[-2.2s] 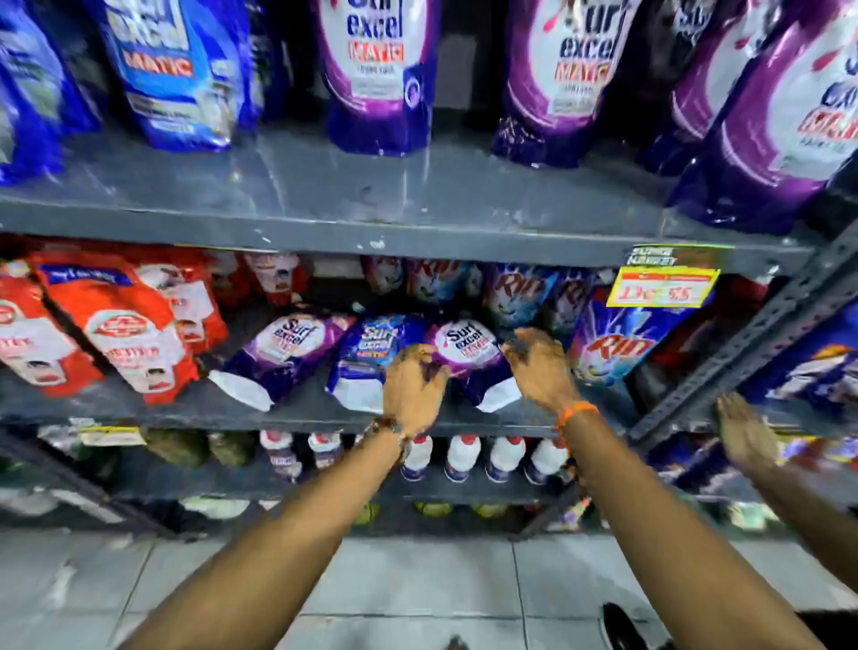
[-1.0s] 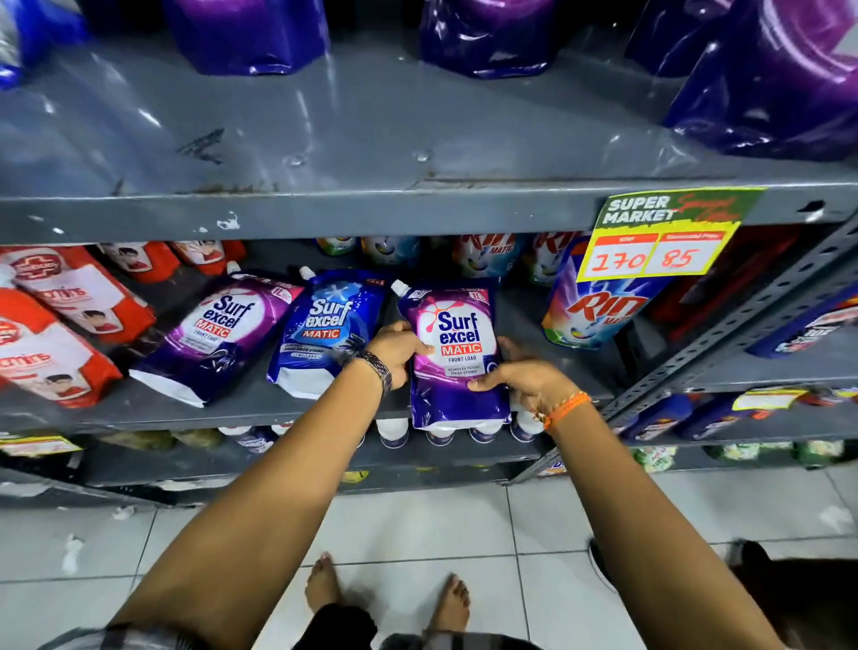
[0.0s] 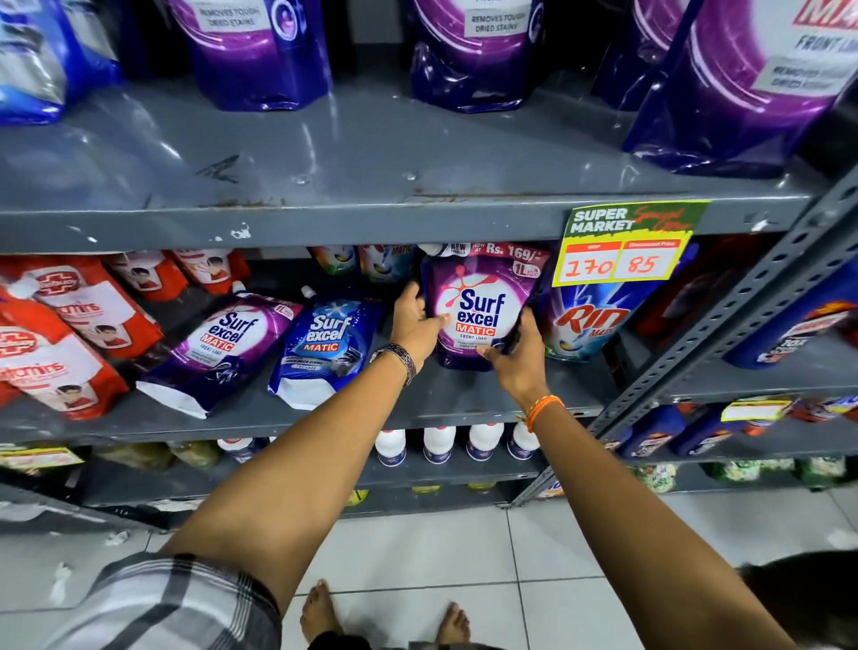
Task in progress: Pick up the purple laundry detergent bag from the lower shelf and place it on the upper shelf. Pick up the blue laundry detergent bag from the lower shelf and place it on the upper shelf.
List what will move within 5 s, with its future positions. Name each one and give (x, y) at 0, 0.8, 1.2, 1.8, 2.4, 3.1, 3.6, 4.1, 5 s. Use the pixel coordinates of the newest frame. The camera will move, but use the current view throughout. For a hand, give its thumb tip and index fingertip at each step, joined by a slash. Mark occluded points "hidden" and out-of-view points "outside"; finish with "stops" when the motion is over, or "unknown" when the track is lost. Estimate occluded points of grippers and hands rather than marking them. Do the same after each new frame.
blue Surf Excel detergent pouch: (323, 348) (326, 349) (326, 360) (326, 308) stops
purple Surf Excel detergent pouch: (219, 348) (219, 348) (219, 348) (219, 348) (233, 349) (212, 353) (177, 311) (174, 307) (164, 277)
left hand: (445, 326)/(433, 295) (301, 357)/(286, 361) (304, 389)/(304, 359) (322, 347)/(292, 290) (206, 339)/(194, 310) (185, 385)/(186, 357) (174, 344)/(131, 294) (176, 348)/(121, 313) (463, 359)/(433, 301)
right hand: (479, 353)/(503, 312) (340, 330)/(364, 333) (339, 369)/(347, 356) (362, 312)/(379, 265) (345, 336)/(337, 326) (231, 361)/(260, 329) (213, 315)/(239, 281) (224, 331)/(247, 303) (481, 350)/(518, 311)

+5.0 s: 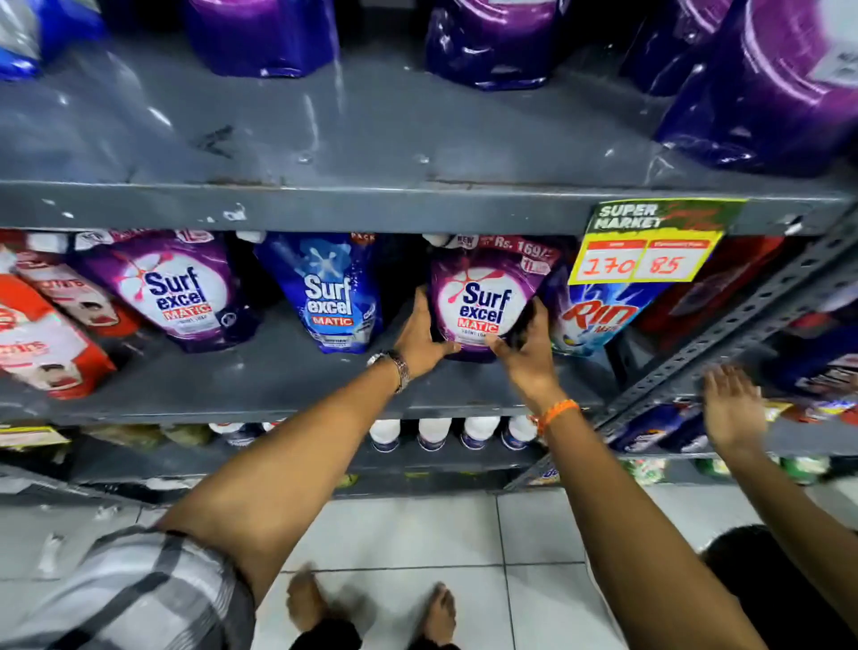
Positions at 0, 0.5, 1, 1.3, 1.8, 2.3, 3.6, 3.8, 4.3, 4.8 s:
purple Surf Excel detergent pouch: (484, 298) (419, 336) (172, 331) (159, 323) (154, 338) stops
blue Surf Excel detergent pouch: (326, 292) (326, 292) (326, 292) (326, 292) (326, 292) (332, 300) outside outside outside outside
left hand: (465, 352)/(435, 289) (400, 391)/(372, 327) (176, 389)/(125, 328) (170, 385)/(118, 327) (276, 417)/(248, 371) (327, 350)/(292, 297) outside outside outside (70, 400)/(28, 354)
right hand: (484, 343)/(523, 303) (430, 380)/(441, 342) (199, 377)/(208, 338) (185, 370)/(205, 329) (376, 343)/(388, 316) (353, 328)/(361, 294) outside outside outside (150, 351)/(180, 313)

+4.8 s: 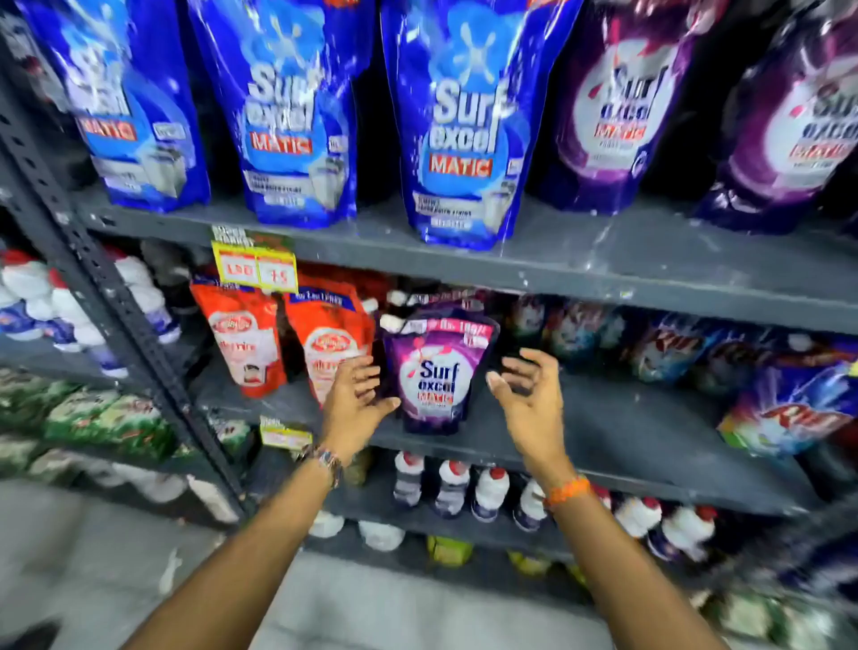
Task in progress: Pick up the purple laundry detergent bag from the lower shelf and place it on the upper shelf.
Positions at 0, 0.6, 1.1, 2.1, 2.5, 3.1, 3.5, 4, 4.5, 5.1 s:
purple Surf Excel detergent pouch: (437, 371) (438, 373) (522, 378) (678, 118) (672, 136) stops
purple Surf Excel detergent pouch: (442, 300) (442, 300) (442, 300) (442, 300) (442, 300) (442, 300) (441, 339) (510, 409) outside outside
left hand: (398, 406)/(380, 367) (429, 431)/(394, 382) (506, 460)/(469, 383) (651, 217)/(600, 152) (613, 268)/(575, 178) (449, 404)/(430, 360) (436, 387)/(405, 353) (491, 457)/(464, 412) (815, 488)/(766, 393) outside/(777, 185)
right hand: (490, 376)/(513, 353) (462, 392)/(468, 384) (569, 396)/(568, 382) (737, 119)/(740, 123) (794, 159)/(836, 142) (479, 351)/(484, 340) (470, 337)/(472, 325) (535, 401)/(530, 390) outside outside

